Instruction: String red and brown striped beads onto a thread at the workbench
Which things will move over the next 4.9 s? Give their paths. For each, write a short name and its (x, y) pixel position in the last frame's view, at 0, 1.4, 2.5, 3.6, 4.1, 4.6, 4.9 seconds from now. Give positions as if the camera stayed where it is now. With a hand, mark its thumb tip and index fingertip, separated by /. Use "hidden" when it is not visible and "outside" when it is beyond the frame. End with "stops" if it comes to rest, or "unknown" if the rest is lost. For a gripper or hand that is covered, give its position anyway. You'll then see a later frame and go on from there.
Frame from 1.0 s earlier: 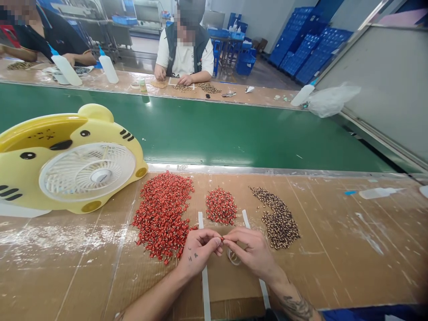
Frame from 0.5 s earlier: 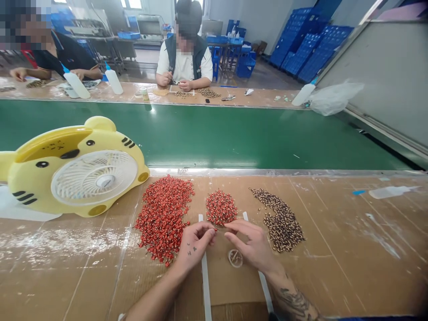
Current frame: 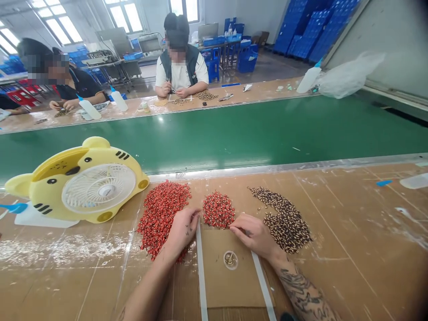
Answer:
wooden toothpick: (230, 259) (230, 259) (226, 237) (230, 258) stops
left hand: (196, 216)/(202, 216) (215, 239)/(215, 238) (218, 237)/(217, 236) (217, 236)/(216, 234) (217, 236)/(216, 235) stops
right hand: (233, 226)/(231, 231) (229, 254)/(234, 257) (231, 232)/(234, 239) (266, 209)/(259, 208) (254, 216)/(251, 218) (220, 236)/(221, 241) (218, 236)/(220, 242)

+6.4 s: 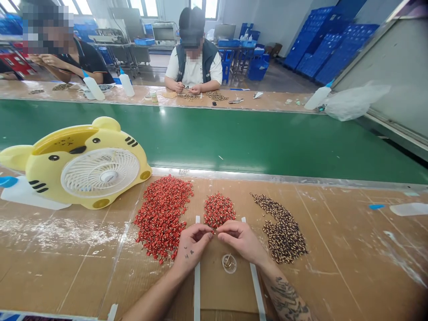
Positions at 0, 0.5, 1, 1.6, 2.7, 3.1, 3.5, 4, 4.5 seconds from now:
wooden toothpick: (228, 261) (228, 261) (228, 261) (229, 260) (231, 257) (236, 249) (228, 241) (227, 239) (229, 261)
left hand: (211, 233)/(213, 232) (196, 212)/(202, 213) (190, 233)/(191, 238) (190, 233)/(192, 239) (217, 241)/(217, 238) (219, 241)/(219, 239) (220, 241)/(220, 239) (219, 239)/(218, 236) (218, 238)/(218, 235)
right hand: (221, 233)/(218, 234) (235, 225)/(234, 232) (233, 253)/(231, 252) (231, 257)/(232, 260) (231, 257)/(235, 264) (244, 247)/(246, 255) (236, 239)/(238, 248) (236, 239)/(242, 252) (257, 230)/(256, 234)

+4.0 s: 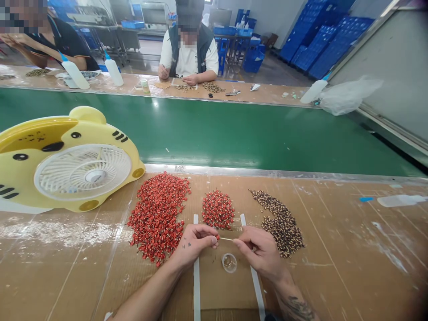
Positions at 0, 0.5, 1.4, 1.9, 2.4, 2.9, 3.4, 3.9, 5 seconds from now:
wooden toothpick: (227, 239) (229, 260) stops
red striped bead: (218, 238) (218, 237) (214, 230) (215, 232) (212, 234) (211, 233) (212, 234) (213, 238) hidden
brown striped bead: hidden hidden (233, 225) (218, 232) (213, 234) (213, 233) (213, 234) (214, 238) hidden
left hand: (219, 239)/(218, 236) (218, 238)/(217, 235) (214, 233)/(213, 230) (213, 235)/(214, 234) (212, 236)/(212, 235) (211, 235)/(211, 236) (210, 235)/(212, 236) (212, 239)/(215, 240) (204, 207)/(210, 206)
right hand: (237, 239)/(243, 252) (257, 227)/(255, 231) (236, 226)/(234, 225) (219, 229)/(219, 232) (216, 234)/(214, 236) (216, 233)/(215, 237) (216, 234)/(213, 237) (216, 238)/(215, 243) (238, 215)/(234, 220)

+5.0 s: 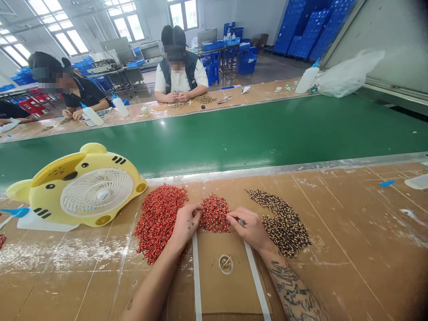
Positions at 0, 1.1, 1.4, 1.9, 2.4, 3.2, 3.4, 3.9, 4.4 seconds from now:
wooden toothpick: (227, 262) (227, 262) (227, 262) (227, 262) (228, 264) (228, 247) (227, 246) (227, 246) (228, 262)
left hand: (198, 212)/(205, 211) (180, 239)/(188, 241) (196, 241)/(202, 244) (213, 246)/(216, 246) stops
right hand: (228, 216)/(227, 221) (223, 246)/(222, 250) (231, 266)/(229, 258) (227, 257)/(229, 260) (227, 257)/(232, 263) (232, 243)/(231, 246) (232, 242)/(231, 246) (232, 240)/(236, 248) (253, 218)/(252, 221)

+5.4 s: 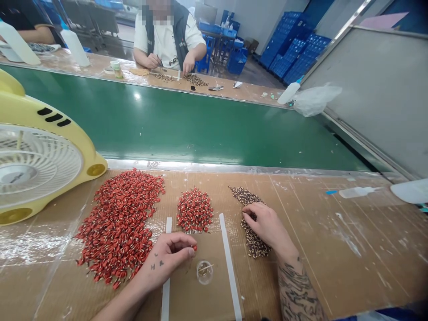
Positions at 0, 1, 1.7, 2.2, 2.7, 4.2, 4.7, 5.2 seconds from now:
red striped bead: (195, 248) (192, 244) (188, 242) (190, 242) (191, 245) hidden hidden hidden
brown striped bead: hidden (204, 235) (190, 242) (192, 243) (193, 246) hidden hidden hidden
left hand: (196, 251)/(196, 249) (194, 247)/(194, 244) (185, 245)/(191, 242) (188, 245)/(192, 245) (188, 247)/(193, 246) (181, 216)/(189, 217) (145, 221)/(149, 222) (151, 218)/(153, 224)
right hand: (248, 213)/(244, 215) (206, 236)/(207, 237) (193, 243)/(192, 246) (193, 243)/(191, 247) (195, 245)/(193, 247) (208, 235)/(203, 235) (205, 255)/(204, 257) (209, 260)/(207, 260)

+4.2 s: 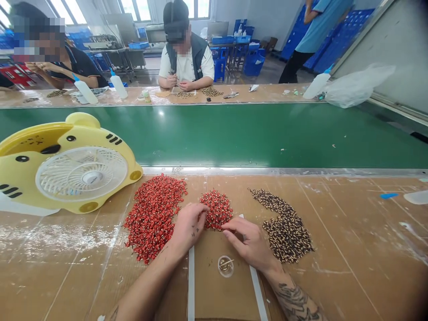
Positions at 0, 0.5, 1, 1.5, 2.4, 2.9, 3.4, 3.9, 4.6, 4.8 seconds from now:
wooden toothpick: (227, 263) (227, 263) (227, 263) (225, 262) (223, 265) (227, 248) (223, 243) (224, 246) (224, 263) (224, 263)
left hand: (201, 213)/(209, 214) (172, 215)/(176, 217) (177, 214)/(179, 220) (191, 222)/(195, 224) (210, 243)/(211, 239) (214, 246)/(214, 243) (214, 246)/(215, 246) (213, 243)/(213, 241) stops
right hand: (227, 230)/(222, 231) (224, 247)/(224, 251) (228, 253)/(227, 254) (227, 261)/(228, 264) (222, 260)/(231, 269) (235, 244)/(236, 250) (230, 240)/(230, 245) (232, 241)/(243, 255) (279, 219)/(272, 219) (276, 218)/(270, 219)

